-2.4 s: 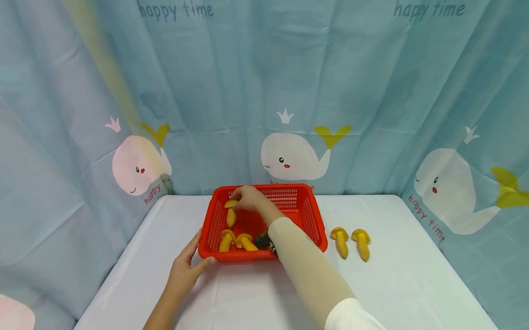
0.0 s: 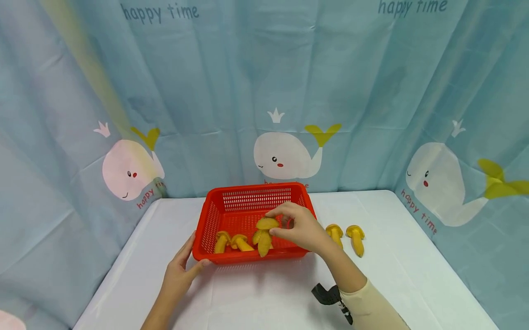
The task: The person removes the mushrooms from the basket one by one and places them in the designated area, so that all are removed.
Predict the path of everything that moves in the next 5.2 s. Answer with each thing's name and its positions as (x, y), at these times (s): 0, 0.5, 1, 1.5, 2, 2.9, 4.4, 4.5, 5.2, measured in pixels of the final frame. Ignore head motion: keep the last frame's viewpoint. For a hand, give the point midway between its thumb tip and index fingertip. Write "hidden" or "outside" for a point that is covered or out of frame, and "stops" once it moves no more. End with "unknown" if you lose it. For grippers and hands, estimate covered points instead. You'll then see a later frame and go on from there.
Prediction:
yellow toy mushroom: (265, 236) (288, 242) (304, 250) (316, 248) (331, 240) (358, 226) (380, 234) (380, 237) (379, 241)
right hand: (262, 227) (284, 233) (301, 243) (314, 241) (330, 232) (359, 217) (379, 228) (378, 229) (376, 234)

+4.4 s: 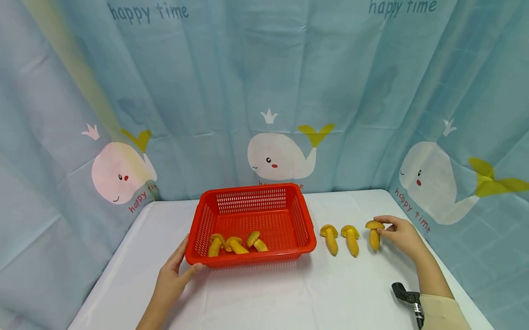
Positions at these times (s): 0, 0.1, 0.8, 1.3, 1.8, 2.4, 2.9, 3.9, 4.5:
right hand: (373, 227) (373, 228) (370, 233) (370, 234) (371, 231) (366, 220) (356, 215) (290, 213) (249, 212)

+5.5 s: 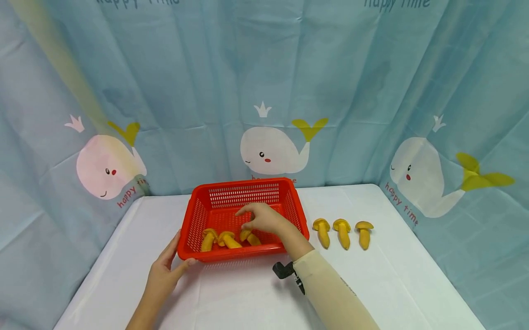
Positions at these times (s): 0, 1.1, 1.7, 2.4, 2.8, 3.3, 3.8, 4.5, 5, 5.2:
yellow toy mushroom: (250, 237) (250, 236) (250, 237) (247, 229) (246, 220) (256, 215) (273, 216) (300, 221) (313, 235) (317, 237)
right hand: (231, 224) (240, 234) (239, 233) (236, 224) (237, 215) (247, 208) (267, 207) (297, 213) (311, 228) (315, 232)

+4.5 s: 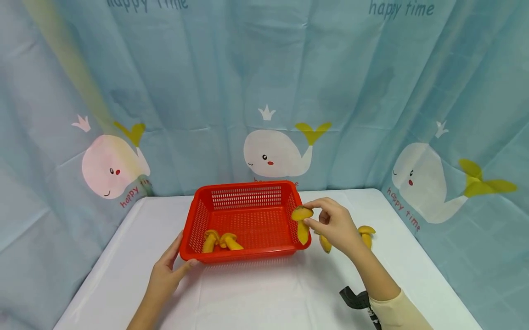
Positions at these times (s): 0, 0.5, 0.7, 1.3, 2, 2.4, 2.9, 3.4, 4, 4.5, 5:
yellow toy mushroom: (303, 224) (316, 238) (319, 240) (324, 250) (329, 264) (329, 277) (327, 277) (325, 277) (335, 273) (339, 273) (339, 269)
right hand: (300, 216) (313, 231) (317, 235) (321, 243) (324, 256) (329, 261) (323, 268) (318, 269) (328, 264) (333, 263) (316, 243)

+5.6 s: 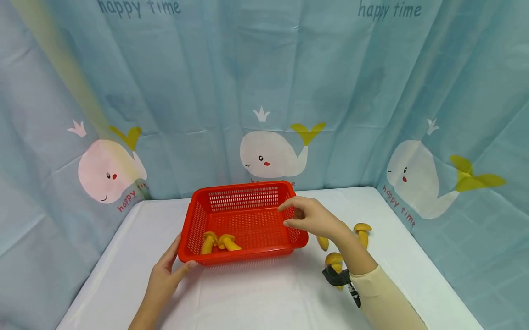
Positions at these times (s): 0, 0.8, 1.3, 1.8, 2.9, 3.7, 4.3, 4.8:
yellow toy mushroom: (229, 243) (229, 243) (229, 243) (229, 243) (228, 242) (229, 241) (227, 233) (230, 224)
right hand: (277, 219) (228, 217) (213, 222) (216, 230) (217, 242) (219, 237) (216, 226) (220, 216)

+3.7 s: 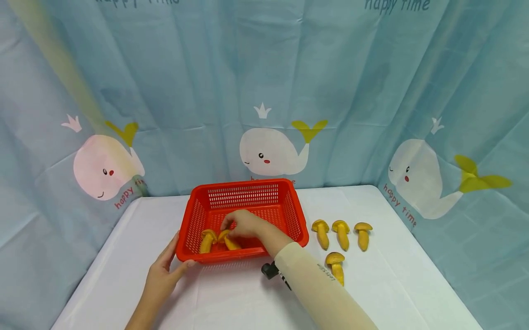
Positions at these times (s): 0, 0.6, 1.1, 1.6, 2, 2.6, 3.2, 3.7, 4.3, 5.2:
yellow toy mushroom: (228, 240) (226, 232) (229, 224) (240, 220) (255, 222) (282, 228) (310, 235) (328, 243) (341, 245) (350, 252)
right hand: (218, 236) (215, 225) (219, 215) (232, 210) (249, 212) (278, 218) (308, 225) (328, 233) (342, 236) (349, 242)

